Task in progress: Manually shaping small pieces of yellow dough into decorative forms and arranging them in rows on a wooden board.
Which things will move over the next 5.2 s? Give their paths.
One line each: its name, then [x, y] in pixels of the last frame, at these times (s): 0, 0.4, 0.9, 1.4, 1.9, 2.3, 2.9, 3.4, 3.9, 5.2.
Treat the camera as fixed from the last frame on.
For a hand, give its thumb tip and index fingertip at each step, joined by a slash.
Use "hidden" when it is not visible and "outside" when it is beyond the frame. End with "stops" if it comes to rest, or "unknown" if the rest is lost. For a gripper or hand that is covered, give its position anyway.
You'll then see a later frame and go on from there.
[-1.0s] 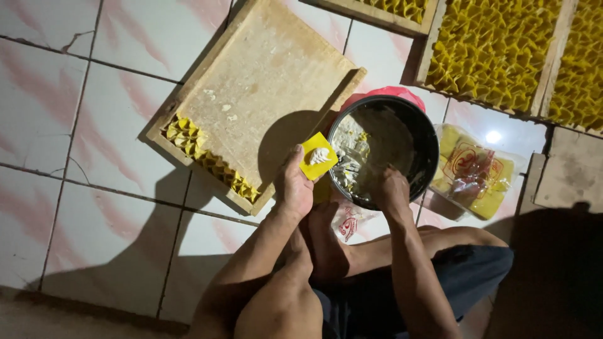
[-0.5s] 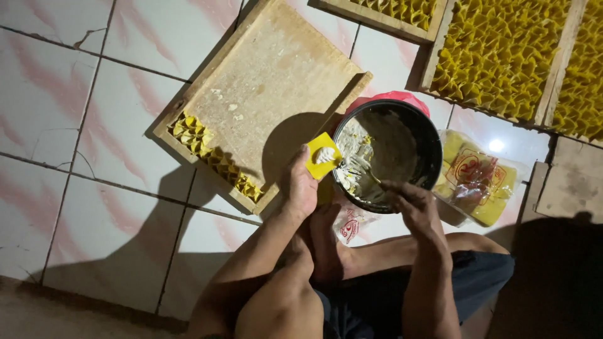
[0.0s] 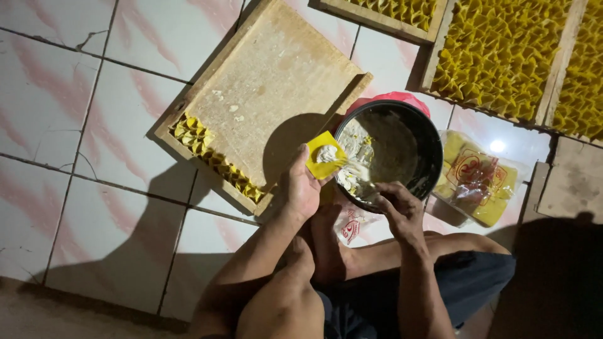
yellow dough wrapper with filling: [325, 155] [355, 186] [372, 183] [365, 195] [362, 195] [368, 188] [363, 191] [259, 156] [213, 142] hidden
metal fork: [361, 175] [400, 170] [417, 172] [416, 170] [397, 165] [389, 162] [385, 163] [409, 155] [404, 158] [399, 157]
left hand: [302, 143]/[315, 147] [353, 175]/[352, 176] [365, 187]/[362, 185] [359, 193]/[357, 191] [358, 194]/[359, 195] [358, 192]/[360, 182] [355, 198]/[362, 198] [257, 161]/[264, 154] [218, 147]/[218, 142] [308, 197]/[306, 211]
right hand: [373, 198]/[374, 184] [362, 186]/[366, 178] [379, 191]/[386, 182] [366, 193]/[377, 185] [367, 195]/[385, 173] [375, 192]/[374, 186] [372, 191]/[372, 183] [391, 183]/[395, 179] [386, 183]/[391, 176] [382, 180]/[386, 172]

